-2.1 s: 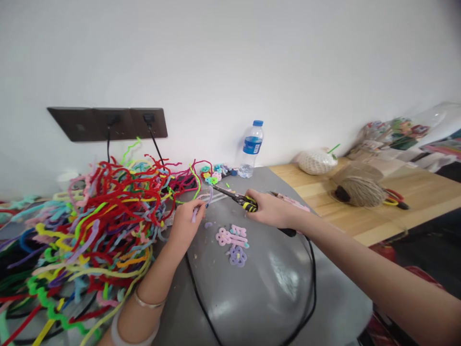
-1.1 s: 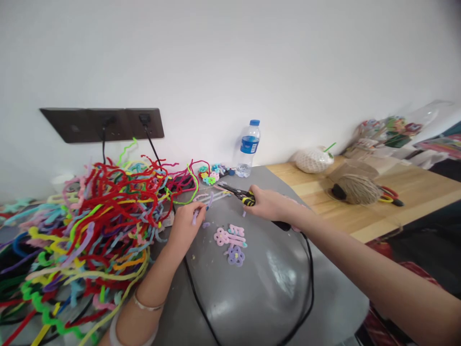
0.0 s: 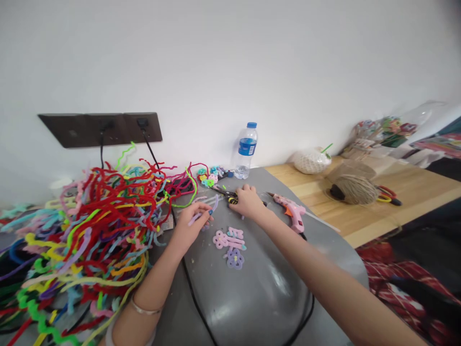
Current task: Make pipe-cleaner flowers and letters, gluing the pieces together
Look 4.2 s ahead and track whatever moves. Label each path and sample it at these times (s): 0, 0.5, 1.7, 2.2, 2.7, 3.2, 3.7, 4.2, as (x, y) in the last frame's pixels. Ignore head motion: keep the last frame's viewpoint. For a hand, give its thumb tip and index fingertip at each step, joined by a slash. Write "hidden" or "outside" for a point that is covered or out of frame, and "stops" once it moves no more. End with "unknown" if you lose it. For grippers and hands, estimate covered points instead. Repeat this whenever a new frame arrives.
lavender pipe cleaner: (205, 211) (213, 212) (226, 237) (235, 223) (230, 222) (232, 223) (238, 225) (232, 228)
left hand: (210, 212)/(211, 211) (219, 217)/(221, 215) (227, 214)/(225, 230) (238, 232)/(235, 232) (232, 223)/(230, 224) (236, 228)/(229, 223) (238, 230)/(235, 222) (228, 231)/(230, 220)
right hand: (231, 204)/(236, 197) (226, 196)/(226, 203) (238, 218)/(240, 220) (248, 220)/(247, 224) (233, 228)/(237, 234) (237, 226)/(239, 230) (244, 227)/(242, 228) (236, 235)/(233, 234)

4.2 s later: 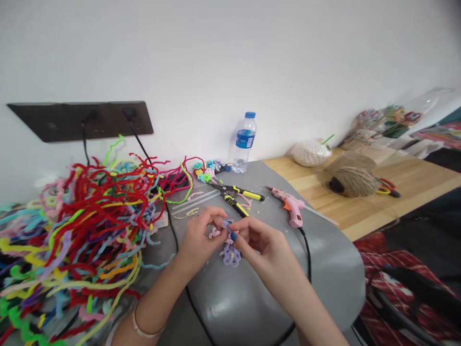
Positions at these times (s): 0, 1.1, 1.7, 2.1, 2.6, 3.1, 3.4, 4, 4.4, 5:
lavender pipe cleaner: (228, 226) (236, 218) (239, 217) (243, 220) (251, 227) (259, 281) (237, 256) (234, 206) (231, 203) (230, 207)
left hand: (224, 229)/(226, 217) (232, 218)/(228, 236) (235, 221)/(234, 241) (236, 222)/(237, 241) (238, 235)/(239, 254) (250, 280)/(245, 300) (236, 251)/(235, 268) (224, 225)/(228, 231) (222, 219)/(230, 223) (228, 213)/(228, 232)
right hand: (231, 235)/(228, 233) (233, 234)/(240, 234) (238, 230)/(236, 229) (243, 229)/(239, 229) (244, 243)/(241, 235) (249, 269)/(247, 262) (242, 238)/(236, 249) (235, 221)/(231, 221) (234, 220)/(237, 222) (232, 221)/(232, 226)

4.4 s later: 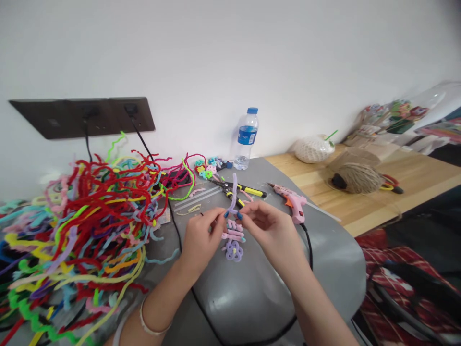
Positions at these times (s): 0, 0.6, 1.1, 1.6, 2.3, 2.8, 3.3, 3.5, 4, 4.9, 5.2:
lavender pipe cleaner: (233, 199) (233, 203) (238, 205) (241, 210) (258, 227) (256, 222) (253, 220) (256, 223) (237, 221) (232, 221) (245, 220)
left hand: (224, 215)/(232, 219) (231, 209)/(230, 227) (229, 212)/(231, 231) (240, 227)/(239, 241) (251, 239)/(249, 254) (250, 238)/(250, 251) (245, 238)/(249, 248) (246, 237)/(246, 250) (249, 231)/(238, 249) (248, 228)/(239, 250) (242, 223)/(242, 241)
right hand: (237, 215)/(240, 218) (235, 217)/(235, 222) (246, 214)/(247, 219) (244, 224)/(244, 230) (254, 236)/(255, 249) (257, 232)/(259, 246) (254, 233)/(255, 247) (252, 237)/(257, 250) (250, 246)/(250, 246) (254, 243)/(252, 249) (260, 236)/(258, 242)

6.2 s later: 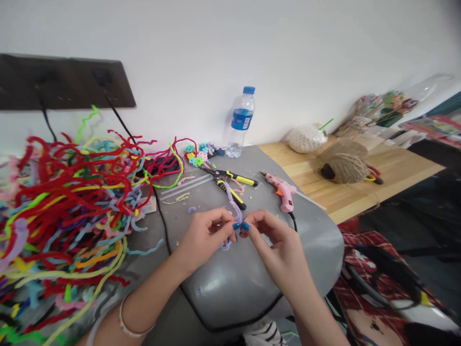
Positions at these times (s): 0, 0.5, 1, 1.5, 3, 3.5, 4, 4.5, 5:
lavender pipe cleaner: (236, 209) (241, 210) (255, 207) (251, 206) (248, 203) (252, 202) (251, 206) (254, 208) (252, 212)
left hand: (239, 223)/(237, 234) (236, 227)/(235, 236) (239, 216)/(235, 230) (235, 217)/(232, 226) (232, 221)/(235, 230) (233, 221)/(235, 229) (237, 221)/(236, 233) (237, 218)/(234, 229) (239, 215)/(230, 225)
right hand: (245, 224)/(244, 231) (244, 221)/(241, 221) (243, 211)/(243, 216) (245, 212)/(242, 213) (239, 221)/(233, 215) (235, 224)/(237, 222) (240, 219)/(238, 223) (244, 216)/(244, 225) (239, 216)/(238, 220)

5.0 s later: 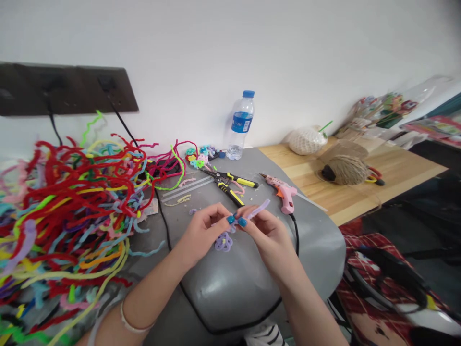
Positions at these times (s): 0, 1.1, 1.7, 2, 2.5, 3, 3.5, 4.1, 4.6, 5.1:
yellow and black pliers: (227, 182) (227, 182) (224, 181) (224, 180) (247, 172) (229, 224) (220, 232) (224, 232) (223, 227) (227, 225)
lavender pipe cleaner: (252, 213) (252, 206) (203, 173) (198, 178) (195, 176) (191, 176) (191, 179) (193, 178) (198, 177) (192, 176)
left hand: (239, 216)/(230, 226) (238, 223)/(234, 228) (203, 191)/(199, 196) (199, 189)/(197, 192) (199, 187)/(195, 195) (194, 190)/(193, 199) (194, 197)/(195, 206) (199, 199)/(199, 207) (203, 193)/(202, 200) (198, 188)/(197, 196)
right hand: (239, 217)/(238, 221) (241, 213)/(239, 219) (231, 192)/(230, 179) (227, 191)/(230, 176) (247, 186)/(250, 174) (229, 240)/(221, 229) (220, 250)/(213, 233) (222, 248)/(215, 237) (222, 239)/(220, 232) (225, 234)/(218, 229)

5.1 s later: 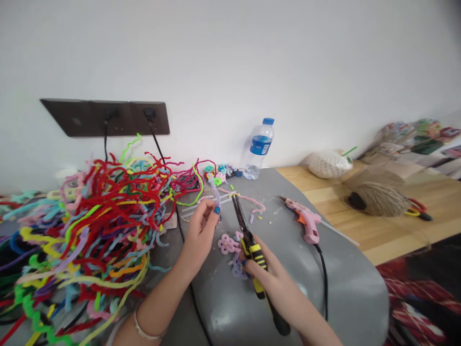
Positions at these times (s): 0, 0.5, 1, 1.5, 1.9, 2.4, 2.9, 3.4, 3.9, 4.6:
yellow and black pliers: (253, 250) (266, 258) (269, 258) (269, 260) (268, 230) (247, 198) stops
lavender pipe cleaner: (217, 196) (236, 202) (238, 202) (237, 204) (234, 221) (234, 221) (225, 214) (221, 222) (236, 218) (239, 221)
small lavender pipe-cleaner piece: hidden hidden hidden hidden (225, 212) (209, 208) (204, 218) (200, 215) (225, 222) (234, 231)
left hand: (222, 207)/(219, 215) (233, 218)/(227, 226) (230, 221)/(227, 228) (230, 223)/(227, 227) (225, 215)/(223, 219) (210, 214)/(207, 216) (203, 222)/(201, 226) (201, 217)/(197, 222) (224, 225)/(222, 230) (234, 231)/(231, 236)
right hand: (247, 259)/(239, 251) (266, 272)/(244, 251) (270, 277)/(245, 251) (267, 276)/(249, 263) (261, 241)/(257, 240) (249, 207)/(252, 199) (227, 210)/(225, 208) (226, 221)/(222, 221) (240, 225)/(238, 224) (240, 232)/(244, 227)

